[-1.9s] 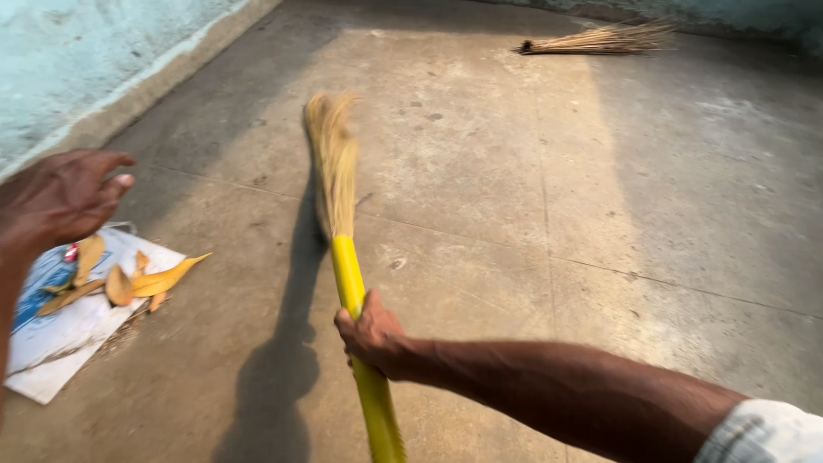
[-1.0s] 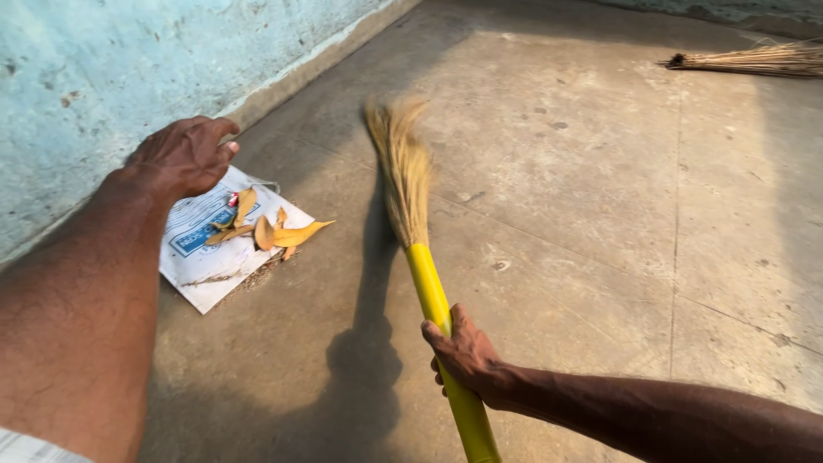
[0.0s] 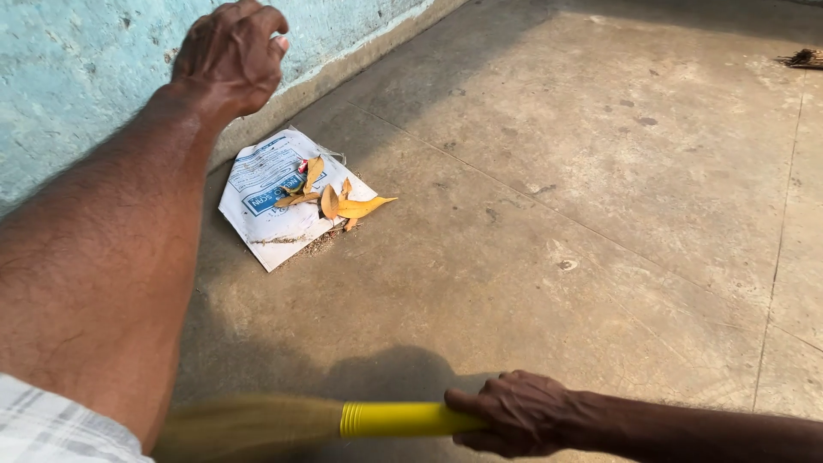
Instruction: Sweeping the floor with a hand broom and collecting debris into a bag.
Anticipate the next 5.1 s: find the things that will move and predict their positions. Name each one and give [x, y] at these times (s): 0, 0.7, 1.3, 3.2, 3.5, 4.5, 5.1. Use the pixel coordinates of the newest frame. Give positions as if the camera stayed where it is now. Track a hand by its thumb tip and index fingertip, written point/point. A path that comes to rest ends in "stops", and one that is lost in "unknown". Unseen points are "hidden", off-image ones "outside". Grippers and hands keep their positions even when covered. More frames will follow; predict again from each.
grass broom with yellow handle: [347, 419] [360, 360] [391, 213] [330, 359] [328, 287] [357, 249] [369, 283]
left hand: [283, 38]/[277, 33] [289, 53]/[290, 40] [378, 49]/[377, 45] unknown
right hand: [461, 445]/[464, 418] [467, 422]/[477, 404] [482, 276]/[486, 250] [343, 376]/[348, 350] [391, 297]/[411, 274] [417, 281]/[444, 268] [436, 303]/[458, 288]

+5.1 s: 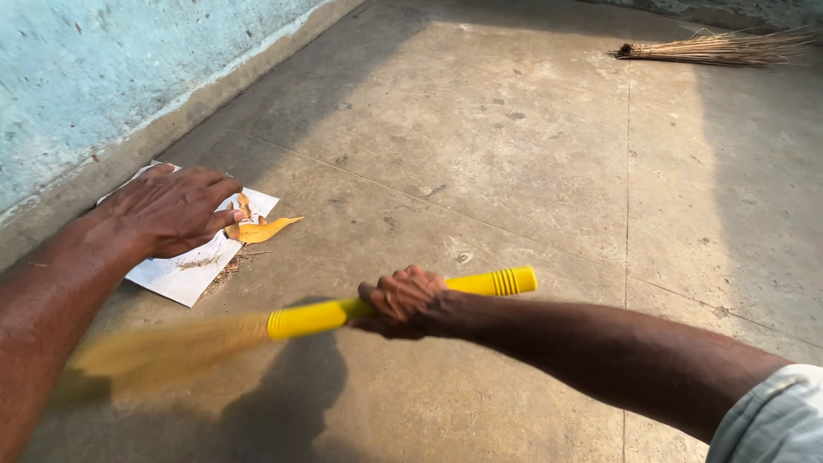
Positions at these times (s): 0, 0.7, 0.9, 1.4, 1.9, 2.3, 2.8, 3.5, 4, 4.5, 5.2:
grass broom with yellow handle: [276, 325] [342, 309] [358, 281] [440, 219] [362, 208] [352, 165] [349, 168] [361, 179] stops
white bag with blue print: [186, 251] [186, 251] [186, 251] [186, 251] [186, 251] [186, 251] [186, 251] [132, 177] [121, 181] [118, 167] [61, 112]
left hand: [237, 214]/[235, 190] [220, 177]/[207, 173] [191, 145]/[180, 150] [185, 188]/[170, 177] [194, 227]/[191, 205] [211, 248]/[205, 237] [232, 253]/[223, 248] [253, 258]/[241, 250] [263, 259]/[253, 254] [228, 249]/[228, 253] [135, 179]/[126, 184]
right hand: [355, 331]/[378, 311] [434, 326]/[451, 310] [442, 305]/[468, 298] [481, 268]/[501, 296] [398, 260]/[417, 287] [353, 206]/[375, 218] [354, 211]/[366, 197] [245, 233]/[243, 217] [266, 231]/[250, 224] [273, 223]/[258, 216] [234, 218]/[239, 178]

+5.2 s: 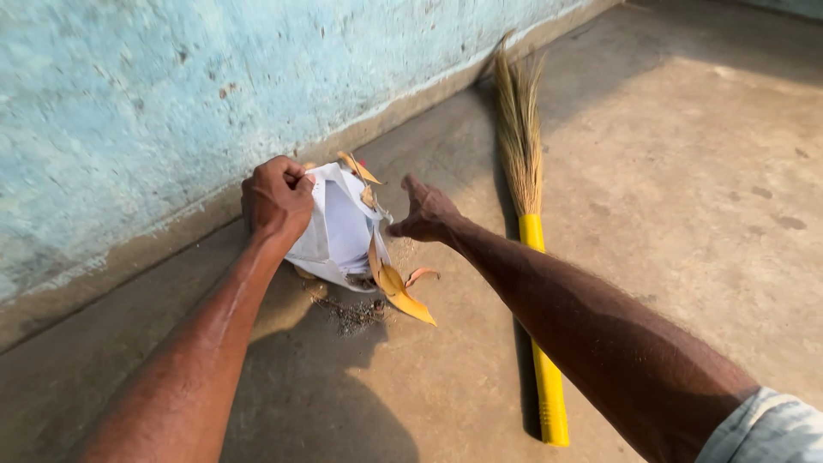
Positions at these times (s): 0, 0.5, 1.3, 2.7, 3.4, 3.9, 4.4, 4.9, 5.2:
white bag with blue print: [334, 229] [311, 223] [262, 283] [261, 287] [215, 321] [207, 340] [196, 344] [175, 361] [171, 362]
left hand: [313, 177]/[304, 180] [280, 153]/[274, 159] [219, 205]/[213, 210] [171, 257]/[168, 261] [156, 281]/[161, 278] [155, 277]/[164, 275] [126, 301]/[131, 298] [222, 339]/[219, 342] [238, 345]/[217, 343]
right hand: [388, 234]/[403, 189] [354, 229]/[369, 228] [285, 258]/[284, 258] [280, 237]/[258, 234] [255, 276]/[243, 270] [200, 297]/[196, 278] [247, 339]/[208, 325] [238, 327]/[228, 347] [235, 344]/[230, 345]

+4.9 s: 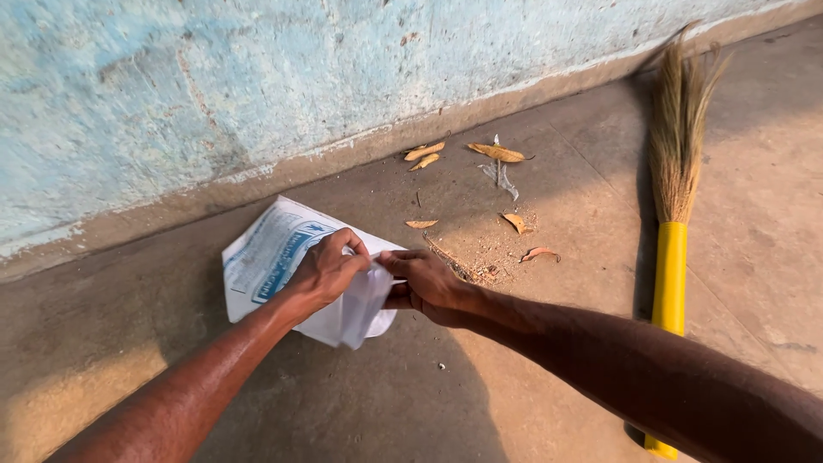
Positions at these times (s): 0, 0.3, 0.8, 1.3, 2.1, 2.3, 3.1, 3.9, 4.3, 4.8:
white bag with blue print: [302, 268] [301, 267] [305, 270] [302, 271] [285, 270] [293, 272] [318, 253] [242, 164] [203, 138] [321, 141]
left hand: [366, 259]/[360, 261] [379, 269]/[357, 262] [323, 302]/[324, 275] [307, 300]/[312, 275] [313, 306]/[316, 279] [305, 308]/[309, 280] [333, 265]/[342, 230] [190, 134]/[170, 84] [134, 66]/[100, 5] [180, 91]/[163, 60]
right hand: [385, 253]/[368, 268] [378, 267]/[369, 267] [392, 287]/[384, 266] [403, 275]/[388, 259] [350, 308]/[357, 289] [386, 297]/[384, 278] [403, 270]/[390, 268] [349, 153]/[347, 158] [316, 263]/[329, 208] [361, 161]/[378, 161]

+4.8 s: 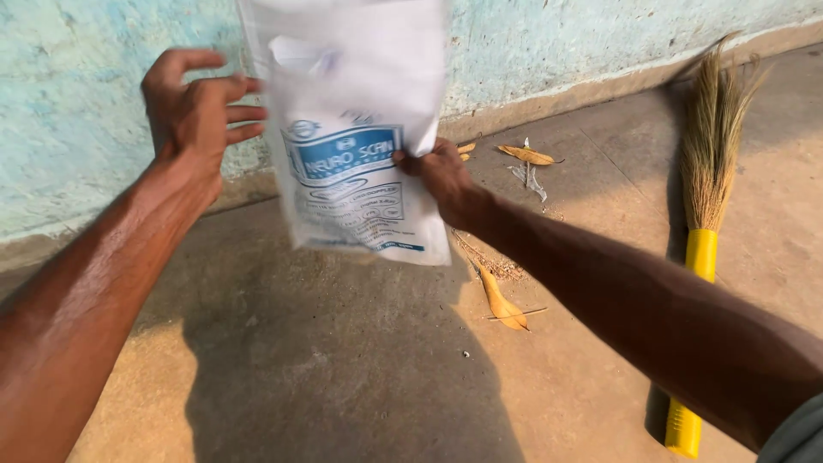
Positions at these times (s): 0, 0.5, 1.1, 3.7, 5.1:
white bag with blue print: [358, 135] [364, 183] [411, 143] [219, 236] hidden
left hand: [242, 82]/[226, 56] [318, 190]/[318, 183] [358, 143]/[349, 143] [165, 287]/[169, 238] unknown
right hand: [395, 155]/[409, 157] [409, 176]/[414, 178] [379, 187]/[385, 188] [538, 217]/[531, 215] [512, 206]/[512, 204]

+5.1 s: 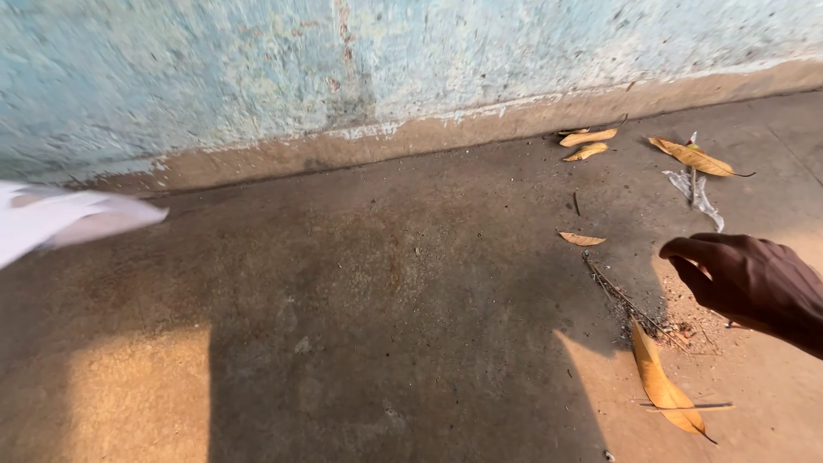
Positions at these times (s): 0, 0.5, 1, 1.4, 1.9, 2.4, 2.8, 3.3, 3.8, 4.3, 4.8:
grass broom with yellow handle: hidden hidden outside outside [588, 299] outside [359, 456] outside [502, 382] outside [504, 396]

